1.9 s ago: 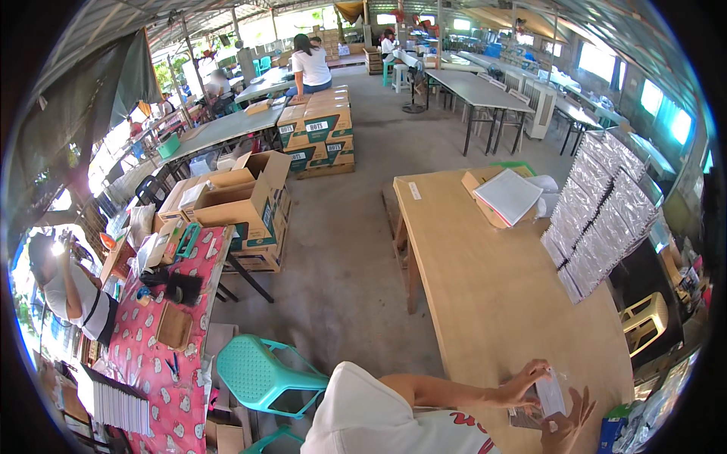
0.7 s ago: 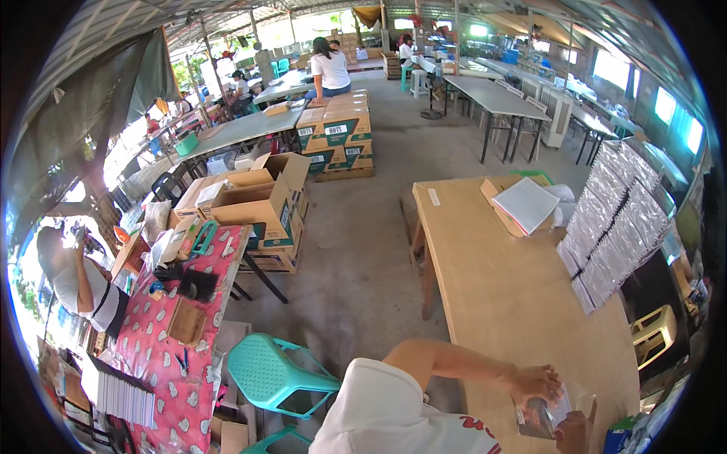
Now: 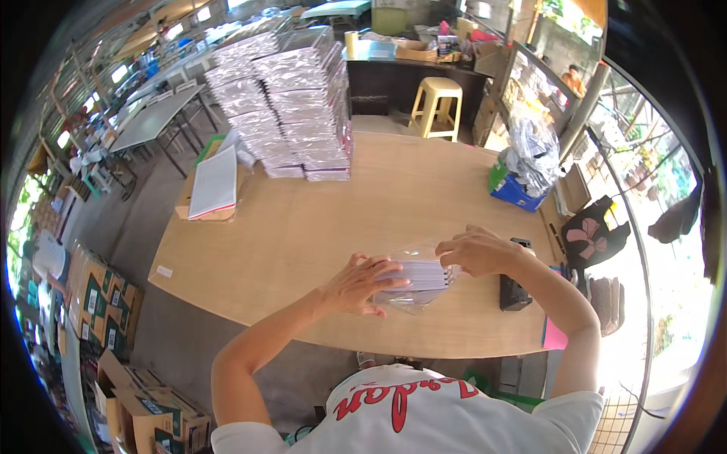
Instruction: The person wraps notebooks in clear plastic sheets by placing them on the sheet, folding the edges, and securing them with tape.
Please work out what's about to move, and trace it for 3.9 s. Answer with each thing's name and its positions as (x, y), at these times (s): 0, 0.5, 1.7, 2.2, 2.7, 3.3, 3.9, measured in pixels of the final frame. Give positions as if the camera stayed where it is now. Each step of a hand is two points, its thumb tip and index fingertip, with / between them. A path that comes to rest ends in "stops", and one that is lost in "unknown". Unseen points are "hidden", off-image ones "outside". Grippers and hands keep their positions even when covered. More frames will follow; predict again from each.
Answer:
bundle of spiral notebooks in clear plastic: (413, 279) (409, 282) (410, 288) (401, 291) (411, 284) stops
left hand: (380, 318)/(407, 283) (366, 328)/(406, 290) (384, 330)/(419, 302) (385, 328)/(408, 287) (397, 316)/(410, 285) stops
right hand: (460, 268)/(447, 266) (439, 277)/(439, 275) (409, 280)/(415, 231) (406, 272)/(413, 214) (413, 256)/(416, 215) (470, 239)/(492, 206) (453, 249)/(477, 210)

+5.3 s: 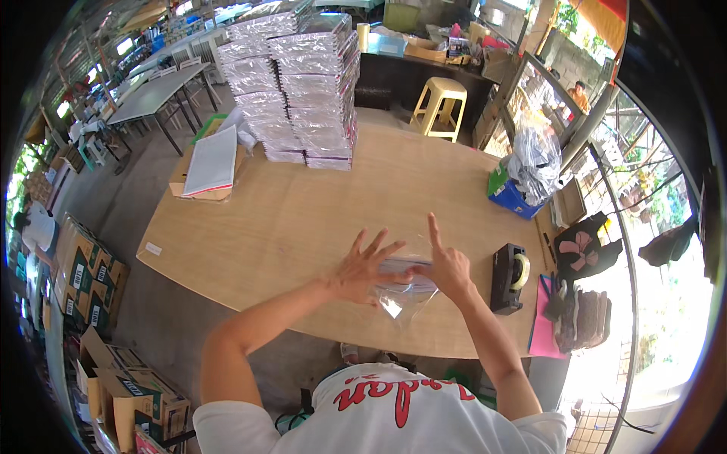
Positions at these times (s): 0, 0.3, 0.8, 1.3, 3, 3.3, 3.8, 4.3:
bundle of spiral notebooks in clear plastic: (404, 277) (419, 275) (405, 278) (408, 276) (417, 280) (418, 276) (428, 275) (428, 274)
left hand: (383, 307)/(408, 279) (425, 260)/(424, 235) (390, 279)/(388, 250) (393, 270)/(385, 265) (401, 278)/(407, 254) (412, 287)/(423, 257) stops
right hand: (415, 275)/(440, 216) (422, 299)/(435, 268) (423, 300)/(439, 277) (425, 268)/(430, 264) (420, 301)/(415, 296) (424, 303)/(415, 290) (518, 297)/(518, 300) (505, 312)/(501, 312)

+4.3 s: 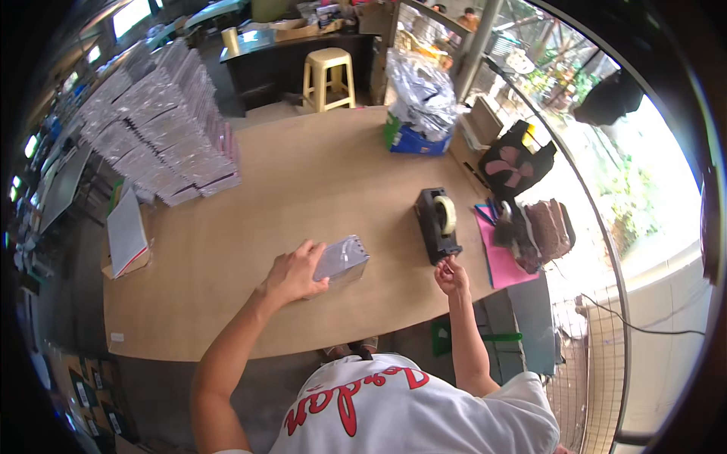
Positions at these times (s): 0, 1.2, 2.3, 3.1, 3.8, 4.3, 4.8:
bundle of spiral notebooks in clear plastic: (337, 261) (331, 274) (64, 67) (107, 65) stops
left hand: (326, 283)/(323, 247) (329, 297)/(305, 241) (50, 150)/(58, 138) (78, 61)/(116, 47) (95, 86)/(118, 89) (86, 102)/(114, 96) (99, 129)/(120, 118)
right hand: (450, 259)/(446, 260) (352, 294)/(335, 241) (98, 58)/(88, 36) (132, 20)/(160, 23) (180, 40)/(191, 44) (200, 35)/(205, 41) (211, 65)/(214, 71)

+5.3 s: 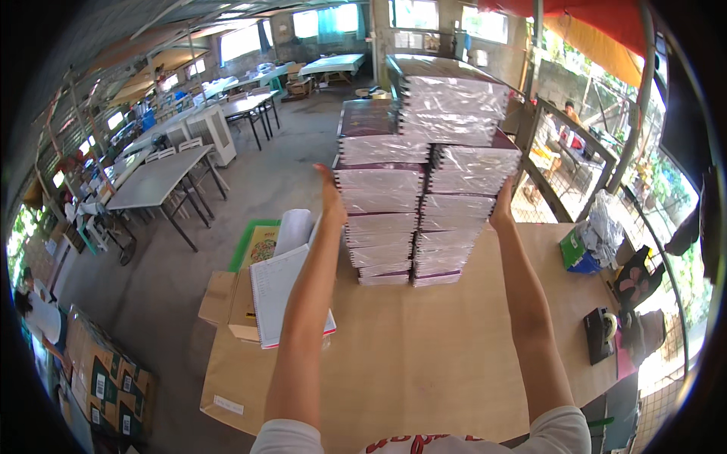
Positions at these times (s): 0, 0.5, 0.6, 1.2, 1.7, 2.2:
left hand: (330, 160)/(362, 160) (417, 322)/(385, 290) (407, 379)/(383, 349) (369, 422)/(354, 402) (363, 421)/(349, 406) outside
right hand: (525, 174)/(514, 171) (516, 266)/(513, 249) (491, 331)/(493, 311) (460, 416)/(472, 393) (486, 416)/(482, 403) outside

